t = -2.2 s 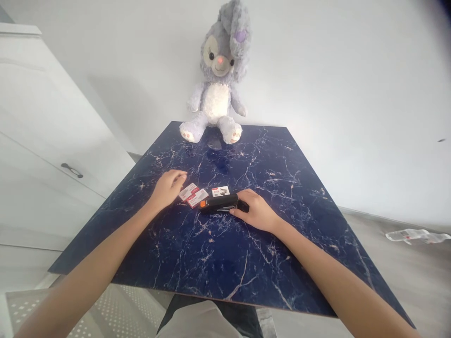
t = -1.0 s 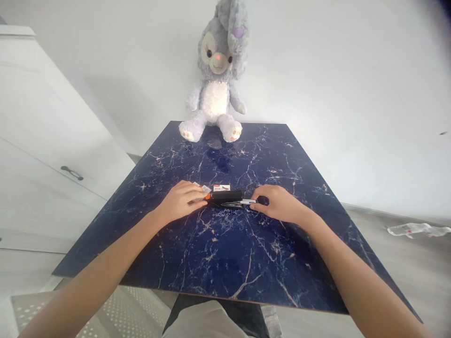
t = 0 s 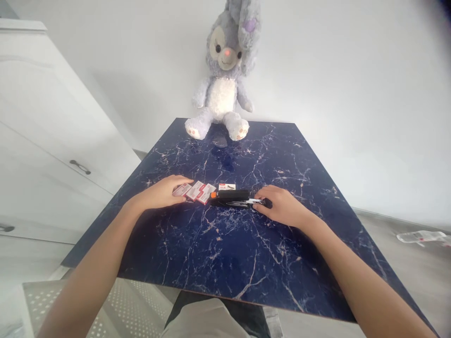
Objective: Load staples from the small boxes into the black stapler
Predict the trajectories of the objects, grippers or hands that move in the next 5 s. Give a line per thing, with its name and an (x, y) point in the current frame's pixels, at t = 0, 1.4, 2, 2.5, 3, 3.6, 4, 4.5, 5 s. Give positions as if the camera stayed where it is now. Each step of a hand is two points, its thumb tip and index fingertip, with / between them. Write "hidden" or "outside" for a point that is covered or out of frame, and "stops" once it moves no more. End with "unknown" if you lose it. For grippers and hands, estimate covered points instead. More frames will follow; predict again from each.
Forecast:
red and white staple box: (195, 191) (225, 212) (219, 210) (214, 202) (216, 204) (218, 210) (220, 211) (220, 212) (221, 218)
left hand: (187, 199)/(197, 182) (214, 218)/(225, 204) (215, 207)/(217, 203) (209, 199)/(210, 195) (211, 201)/(214, 197) (212, 205)/(216, 201) (220, 216)/(222, 204) (221, 216)/(225, 207) (223, 223)/(228, 211)
right hand: (256, 205)/(256, 202) (238, 224)/(234, 216) (239, 222)/(238, 209) (242, 218)/(238, 207) (244, 216)/(235, 209) (246, 220)/(236, 215) (242, 220)/(236, 216) (243, 213)/(239, 210) (239, 219)/(239, 215)

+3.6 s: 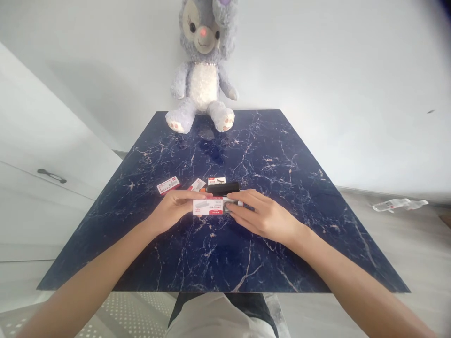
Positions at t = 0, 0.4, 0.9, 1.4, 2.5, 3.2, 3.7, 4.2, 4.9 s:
red and white staple box: (208, 207) (210, 208) (210, 209) (211, 215) (210, 211) (211, 213) (210, 214) stops
silver strip of staples: hidden hidden (235, 205) (233, 211) (232, 205) (227, 208) (250, 183) (243, 190) (243, 192)
left hand: (201, 203)/(205, 197) (210, 213)/(212, 200) (212, 213)/(215, 202) (214, 219)/(219, 206) (212, 214)/(215, 204) (213, 220)/(217, 206) (211, 216)/(218, 208) (205, 212)/(214, 206) (205, 209)/(212, 207)
right hand: (237, 214)/(227, 210) (234, 214)/(227, 211) (233, 208)/(229, 205) (231, 213)/(229, 210) (236, 209)/(240, 216) (226, 214)/(234, 216) (251, 187)/(249, 181) (248, 190)/(247, 192) (250, 191)/(246, 194)

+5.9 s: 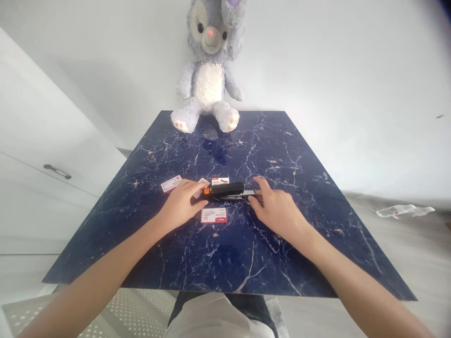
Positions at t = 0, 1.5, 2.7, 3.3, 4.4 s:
black stapler with orange button: (225, 192) (242, 195) (242, 196) (237, 199) (236, 199)
red and white staple box: (171, 183) (171, 183) (171, 183) (171, 183) (198, 195)
red and white staple box: (203, 181) (208, 205) (223, 207) stops
left hand: (205, 200)/(208, 186) (207, 218)/(214, 203) (224, 221)/(226, 197) (224, 219)/(229, 200) (197, 205)/(203, 186)
right hand: (252, 196)/(253, 179) (250, 192)/(244, 176) (253, 192)/(241, 184) (251, 200)/(236, 194) (250, 200)/(236, 195)

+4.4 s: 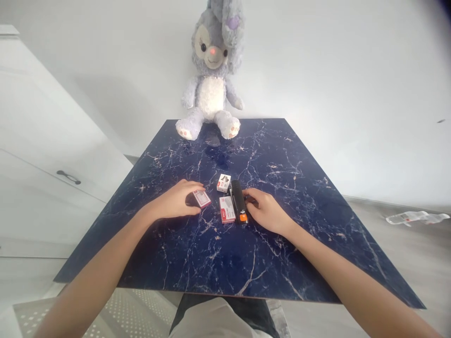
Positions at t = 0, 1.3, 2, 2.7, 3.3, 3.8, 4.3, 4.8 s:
black stapler with orange button: (238, 202) (240, 201) (239, 201) (239, 201) (239, 200) (312, 163) (317, 166) (316, 164)
red and white staple box: (202, 198) (211, 196) (228, 207) (228, 209) (229, 208) (300, 170) (305, 170) (305, 170)
small white box with black picture: (224, 182) (224, 182) (225, 181) (224, 189) (226, 188) (294, 159) stops
left hand: (201, 208)/(206, 190) (212, 209)/(215, 181) (221, 191)/(223, 176) (227, 231)/(226, 184) (228, 230)/(225, 183) (301, 187)/(291, 151) (249, 178)/(250, 168) (225, 177)/(225, 173)
right hand: (251, 203)/(238, 198) (251, 203)/(238, 197) (251, 202)/(238, 197) (251, 203)/(237, 198) (242, 203)/(240, 202) (314, 163)/(305, 170) (329, 158)/(313, 168) (327, 158)/(312, 169)

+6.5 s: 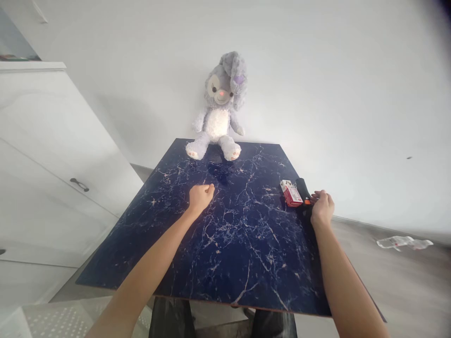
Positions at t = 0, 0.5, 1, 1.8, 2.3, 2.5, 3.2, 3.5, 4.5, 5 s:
black stapler with orange button: (304, 193) (304, 193) (304, 193) (304, 193) (304, 193) (304, 193) (294, 190) (261, 191) (200, 187) (198, 185)
red and white staple box: (294, 195) (294, 195) (294, 195) (294, 195) (294, 195) (294, 195) (294, 195) (256, 200) (186, 194) (185, 193)
small white box with black picture: (287, 185) (287, 185) (287, 185) (287, 185) (287, 185) (287, 185) (287, 185) (249, 189) (187, 183) (187, 182)
left hand: (212, 185)/(205, 197) (200, 180)/(194, 192) (180, 178)/(176, 187) (160, 181)/(156, 192) (151, 178)/(152, 191) (179, 173)/(179, 180) (190, 179)/(187, 183) (192, 187)/(192, 190) (197, 198)/(189, 182) (195, 197)/(190, 180)
right hand: (322, 191)/(313, 193) (317, 195)/(322, 201) (331, 200)/(339, 212) (347, 205)/(342, 217) (357, 205)/(350, 215) (332, 192)/(330, 200) (292, 189)/(290, 194) (263, 191)/(260, 194) (202, 178)/(201, 173) (204, 177)/(198, 176)

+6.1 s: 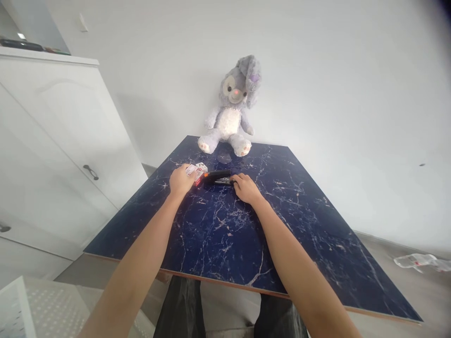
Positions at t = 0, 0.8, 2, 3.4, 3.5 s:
black stapler with orange button: (219, 177) (216, 176) (210, 172) stops
red and white staple box: (198, 174) hidden (179, 168) (201, 161) (204, 162)
left hand: (195, 172)/(191, 167) (209, 183)/(209, 170) (178, 169)/(177, 165) (196, 164)/(199, 156) (201, 166)/(204, 156)
right hand: (236, 182)/(231, 180) (228, 184)/(223, 178) (223, 186)/(219, 186) (227, 180)/(223, 178) (227, 180)/(224, 178)

